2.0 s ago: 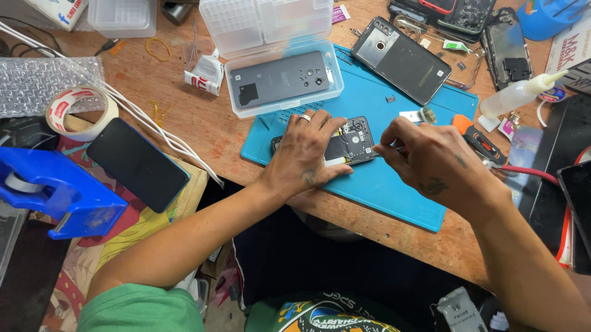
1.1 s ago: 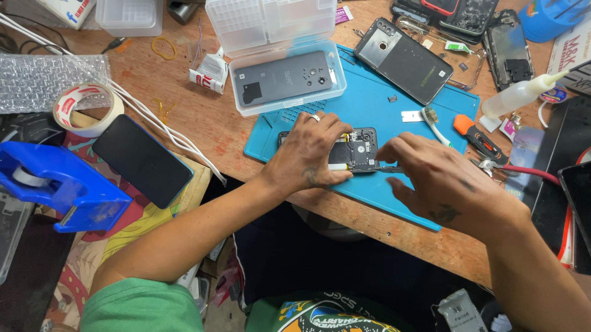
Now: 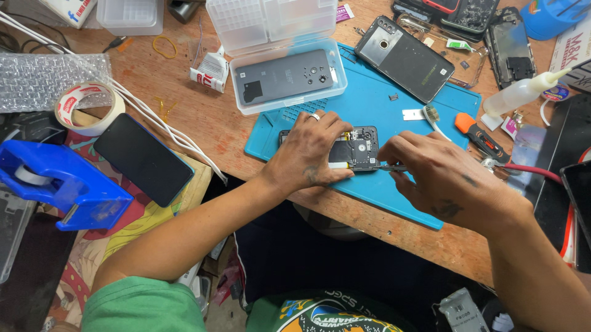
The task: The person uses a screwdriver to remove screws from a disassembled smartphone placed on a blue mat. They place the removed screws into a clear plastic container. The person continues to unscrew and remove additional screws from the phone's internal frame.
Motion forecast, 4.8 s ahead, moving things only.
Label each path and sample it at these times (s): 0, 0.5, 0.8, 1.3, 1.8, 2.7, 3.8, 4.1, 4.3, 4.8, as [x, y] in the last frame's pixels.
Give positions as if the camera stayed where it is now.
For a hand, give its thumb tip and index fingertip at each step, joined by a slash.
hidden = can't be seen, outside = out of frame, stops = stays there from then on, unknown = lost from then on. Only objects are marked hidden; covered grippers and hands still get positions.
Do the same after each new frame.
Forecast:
right hand: [387, 178]/[386, 160] [380, 171]/[389, 148] [380, 172]/[386, 149] [378, 173]/[383, 148] [378, 181]/[386, 152] [380, 168]/[389, 148] [379, 176]/[392, 148] [381, 173]/[390, 152] [384, 176]/[389, 154] [391, 173]/[390, 151]

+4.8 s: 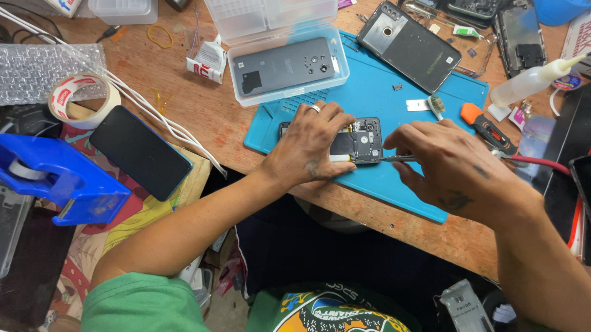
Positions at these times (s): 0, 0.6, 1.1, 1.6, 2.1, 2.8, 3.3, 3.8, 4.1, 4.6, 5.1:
thin metal precision screwdriver: [404, 159] [426, 152] [437, 160] [451, 163] [453, 163] [442, 162] [440, 162] [437, 161] [435, 162] [432, 162] [427, 160]
left hand: [355, 173]/[351, 123] [367, 165]/[370, 141] [374, 165]/[369, 163] [360, 159]/[365, 160] [357, 164]/[364, 159] [356, 167]/[361, 160] [361, 169]/[362, 161] stops
right hand: [395, 168]/[394, 145] [417, 160]/[418, 142] [424, 164]/[420, 145] [431, 164]/[429, 146] [432, 164]/[429, 142] [421, 164]/[420, 140] [421, 163]/[419, 140] [418, 165]/[416, 139] [415, 165]/[413, 138] [416, 162]/[410, 139] [413, 160]/[406, 137]

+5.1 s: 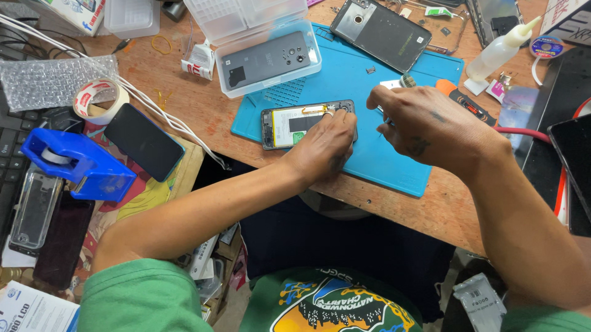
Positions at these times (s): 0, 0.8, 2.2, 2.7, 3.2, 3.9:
disassembled smartphone with exposed battery: [308, 124] [308, 124] [308, 124] [316, 123] [329, 108] [336, 118]
thin metal precision screwdriver: [389, 123] [383, 125] [389, 115] [378, 87] [381, 82] [386, 72]
left hand: [348, 145]/[347, 134] [350, 139]/[349, 134] [303, 54]/[301, 54] [329, 149]/[321, 99] [339, 123]/[329, 89] [348, 120]/[335, 126]
right hand: [382, 127]/[375, 106] [376, 131]/[369, 111] [382, 126]/[383, 102] [382, 93]/[392, 86] [377, 101]/[382, 84] [335, 156]/[348, 97]

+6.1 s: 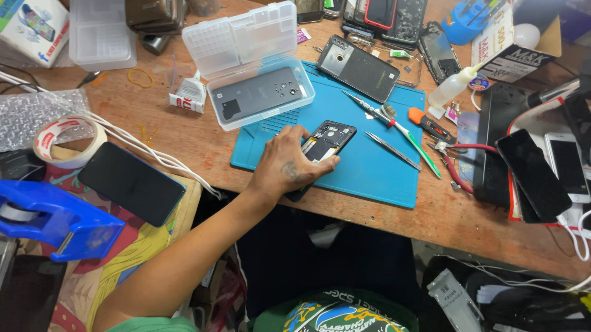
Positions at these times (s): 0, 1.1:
right hand: [562, 36]/[567, 33] [356, 134]/[357, 128]

